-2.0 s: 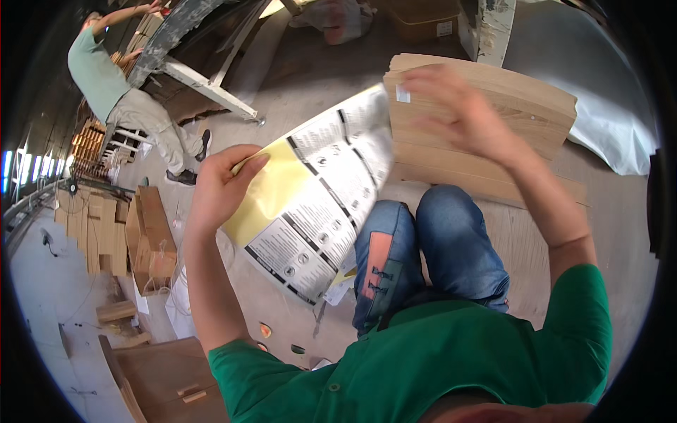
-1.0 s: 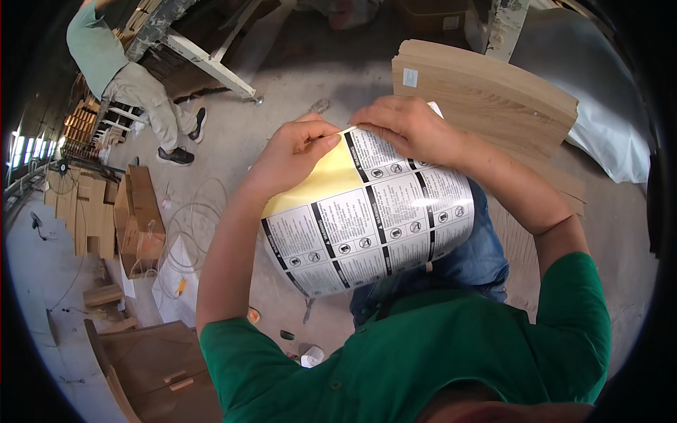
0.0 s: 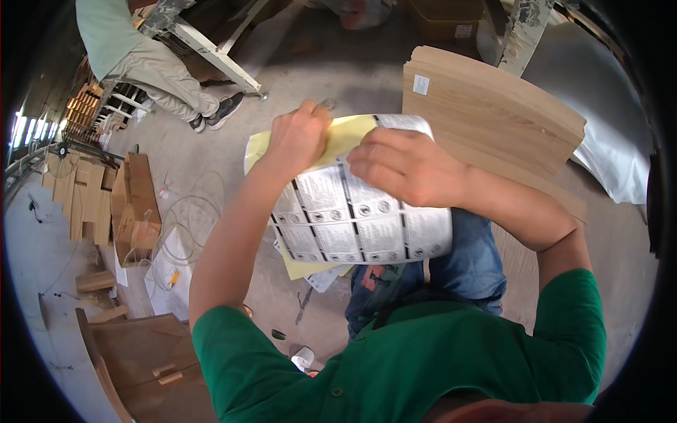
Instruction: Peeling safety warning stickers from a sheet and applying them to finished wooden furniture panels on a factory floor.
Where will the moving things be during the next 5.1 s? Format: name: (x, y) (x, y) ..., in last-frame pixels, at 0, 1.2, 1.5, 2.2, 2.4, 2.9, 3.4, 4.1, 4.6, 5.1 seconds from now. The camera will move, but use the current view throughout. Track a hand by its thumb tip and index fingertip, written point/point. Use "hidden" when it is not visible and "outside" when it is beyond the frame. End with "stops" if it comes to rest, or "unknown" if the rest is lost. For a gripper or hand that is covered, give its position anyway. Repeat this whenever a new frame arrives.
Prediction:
sheet of warning stickers with yellow backing: (349, 192) (397, 101) (395, 104) (341, 136) (332, 144) (292, 177) (317, 141) (362, 132) (329, 183) (383, 143)
white warning sticker: (365, 180) (434, 100) (433, 99) (440, 100) (440, 100) (434, 99) (433, 99) hidden hidden hidden
white warning sticker: (406, 127) hidden hidden hidden hidden (314, 144) (359, 119) (404, 82) (394, 130) (399, 104)
light oak furniture panel: (490, 122) (490, 122) (490, 122) (490, 122) (490, 122) (497, 130) (494, 132) (515, 171) stops
left hand: (318, 126)/(320, 125) (408, 117)/(412, 115) (404, 118)/(409, 117) (327, 134)/(324, 134) (297, 147)/(293, 149) (258, 163)/(255, 163) (266, 129)/(269, 130) (323, 106)/(310, 115) (312, 134)/(312, 134) (356, 116)/(355, 104)
right hand: (380, 172)/(367, 158) (438, 99)/(434, 93) (436, 91)/(433, 84) (442, 106)/(439, 107) (444, 124)/(445, 128) (579, 145)/(579, 151) (577, 145)/(577, 149) (436, 89)/(429, 53) (401, 123)/(390, 106) (453, 81)/(450, 73)

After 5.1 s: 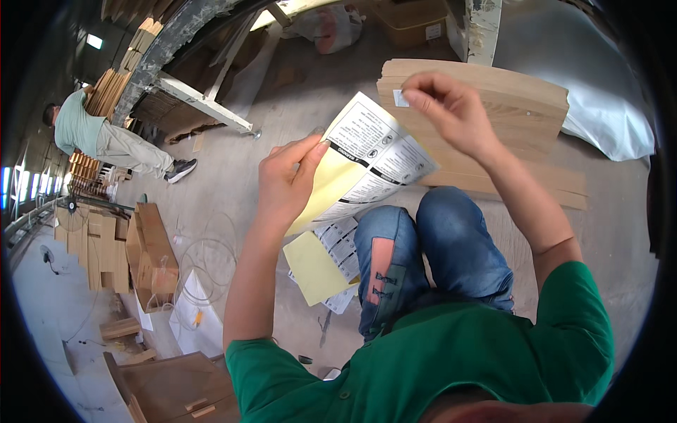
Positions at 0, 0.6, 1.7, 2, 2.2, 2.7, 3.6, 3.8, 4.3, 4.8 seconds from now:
sheet of warning stickers with yellow backing: (354, 169) (363, 173) (365, 168) (366, 165) (369, 173) (367, 172) (344, 188) (319, 171) (239, 144) (384, 112)
white warning sticker: (363, 129) (370, 140) (371, 133) (374, 130) (375, 139) (393, 142) (360, 164) (352, 170) (430, 111) (416, 105)
left hand: (325, 150)/(323, 138) (333, 152)/(332, 143) (357, 148)/(347, 129) (357, 146)/(351, 137) (361, 150)/(357, 142) (351, 153)/(349, 152) (342, 146)/(342, 146) (311, 135)/(310, 138) (296, 123)/(295, 121) (405, 130)/(413, 124)
right hand: (404, 97)/(400, 89) (388, 133)/(390, 117) (376, 135)/(368, 128) (376, 136)/(371, 127) (374, 141)/(367, 126) (391, 119)/(394, 114) (381, 163)/(366, 148) (382, 197)/(370, 187) (424, 98)/(421, 95) (420, 108)/(416, 100)

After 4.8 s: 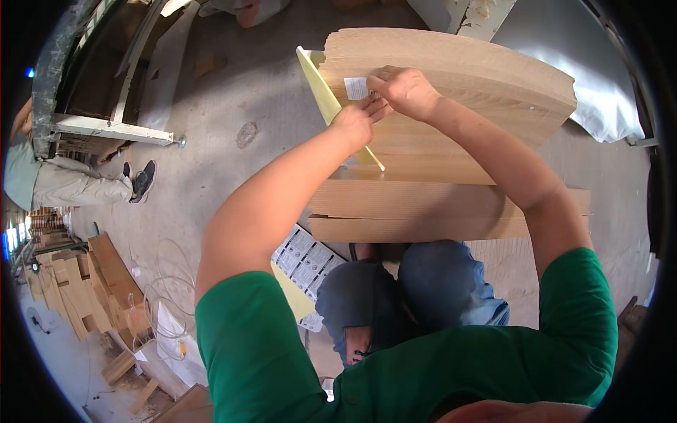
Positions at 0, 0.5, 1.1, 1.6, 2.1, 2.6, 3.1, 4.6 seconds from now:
sheet of warning stickers with yellow backing: (330, 106) (322, 106) (208, 150) (221, 269) (230, 284) (253, 346) (250, 281) (233, 415)
white warning sticker: (379, 93) (389, 91) (389, 91) (390, 94) (379, 137) hidden hidden hidden
white warning sticker: hidden hidden hidden (263, 306) (270, 343) (284, 401) (219, 324) (196, 416)
white warning sticker: hidden hidden hidden (240, 280) (253, 317) (281, 377) (242, 293) (231, 413)
white warning sticker: hidden hidden hidden (214, 251) (236, 284) (287, 344) (281, 254) (270, 414)
light oak furniture panel: (444, 125) (444, 125) (444, 125) (457, 108) (448, 137) (449, 351) stops
left hand: (364, 129)/(373, 119) (345, 138)/(351, 133) (206, 204)/(206, 203) (164, 275)/(175, 275) (167, 296)/(175, 292) (153, 335)/(188, 329) (158, 308)/(158, 293) (182, 418)/(177, 406)
right hand: (385, 98)/(379, 88) (373, 50)/(381, 40) (505, 92)/(501, 93) (561, 98)/(559, 105) (568, 136)/(568, 139) (354, 269)/(334, 200) (357, 179)/(339, 162) (229, 407)/(192, 384)

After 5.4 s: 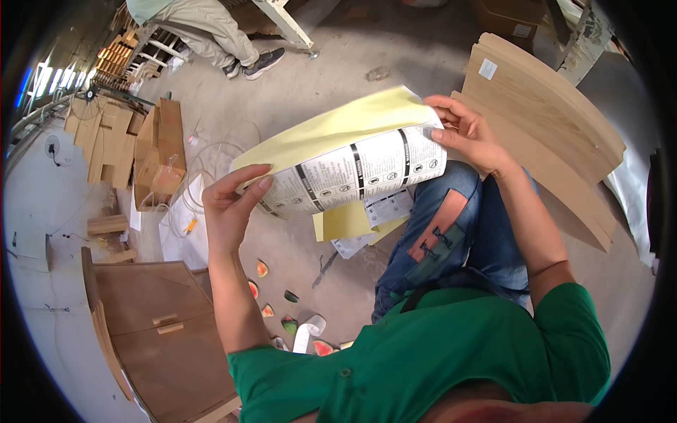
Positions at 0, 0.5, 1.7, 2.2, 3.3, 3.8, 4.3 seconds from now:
sheet of warning stickers with yellow backing: (341, 157) (355, 158) (332, 139) (365, 153) (321, 169) (376, 72) (444, 77)
white warning sticker: (280, 190) (292, 186) (276, 137) (333, 161) (365, 161) (504, 95) (498, 90)
white warning sticker: (330, 177) (340, 173) (325, 133) (370, 167) (324, 132) hidden hidden
white warning sticker: (381, 160) (394, 159) (371, 131) hidden hidden hidden hidden
left hand: (265, 181)/(261, 164) (278, 176)/(275, 159) (273, 123)/(275, 119) (329, 152)/(326, 127) (276, 136)/(271, 125) (415, 64)/(393, 54) (492, 95)/(463, 77)
right hand: (435, 127)/(424, 103) (446, 122)/(435, 102) (410, 135)/(409, 129) (360, 141)/(352, 125) (395, 145)/(393, 133) (507, 83)/(507, 81) (504, 85)/(501, 78)

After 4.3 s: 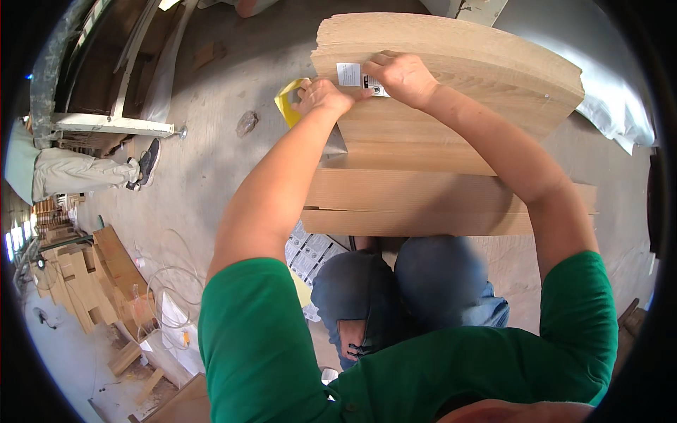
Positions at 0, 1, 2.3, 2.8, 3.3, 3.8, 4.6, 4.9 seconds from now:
sheet of warning stickers with yellow backing: (299, 111) (260, 174) (220, 267) (223, 369) (241, 391) (249, 382) (200, 271) (257, 166)
white warning sticker: (377, 85) (382, 76) (363, 110) hidden hidden hidden hidden hidden
white warning sticker: hidden hidden (187, 294) (226, 366) (225, 384) (235, 380) (389, 84) (377, 81)
white warning sticker: hidden hidden (209, 240) (255, 352) (267, 386) hidden hidden hidden
light oak furniture panel: (444, 111) (444, 111) (443, 117) (449, 166) stops
left hand: (371, 97)/(324, 90) (226, 171)/(219, 170) (168, 325)/(152, 316) (201, 380)/(165, 362) (193, 393)/(181, 385) (186, 363)/(197, 360) (178, 246)/(181, 239) (262, 137)/(262, 138)
right hand: (380, 78)/(371, 71) (385, 96)/(392, 104) (576, 126)/(576, 128) (292, 336)/(252, 320) (212, 375)/(198, 361) (221, 369)/(198, 378) (383, 68)/(374, 62) (371, 67)/(361, 64)

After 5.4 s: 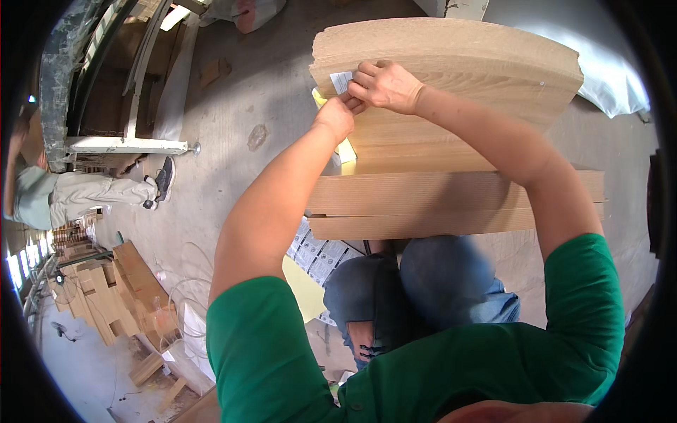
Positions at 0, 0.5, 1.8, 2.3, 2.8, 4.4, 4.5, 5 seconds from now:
sheet of warning stickers with yellow backing: (338, 143) (304, 117) (224, 274) (241, 271) (241, 343) (201, 172) (221, 154) (343, 127)
white warning sticker: hidden hidden (204, 260) (224, 255) (250, 327) (381, 94) (380, 93) (367, 84)
light oak furniture panel: (444, 111) (444, 111) (447, 91) (458, 134) (454, 173) stops
left hand: (333, 128)/(345, 119) (292, 148)/(295, 144) (195, 310)/(200, 315) (188, 323)/(187, 318) (192, 355)/(189, 343) (236, 168)/(237, 166) (257, 158)/(259, 156) (349, 128)/(360, 114)
right hand: (368, 90)/(361, 86) (362, 100)/(368, 106) (567, 72)/(566, 78) (567, 95)/(562, 85) (236, 327)/(221, 310) (377, 76)/(371, 73) (374, 77)/(367, 74) (372, 88)/(364, 81)

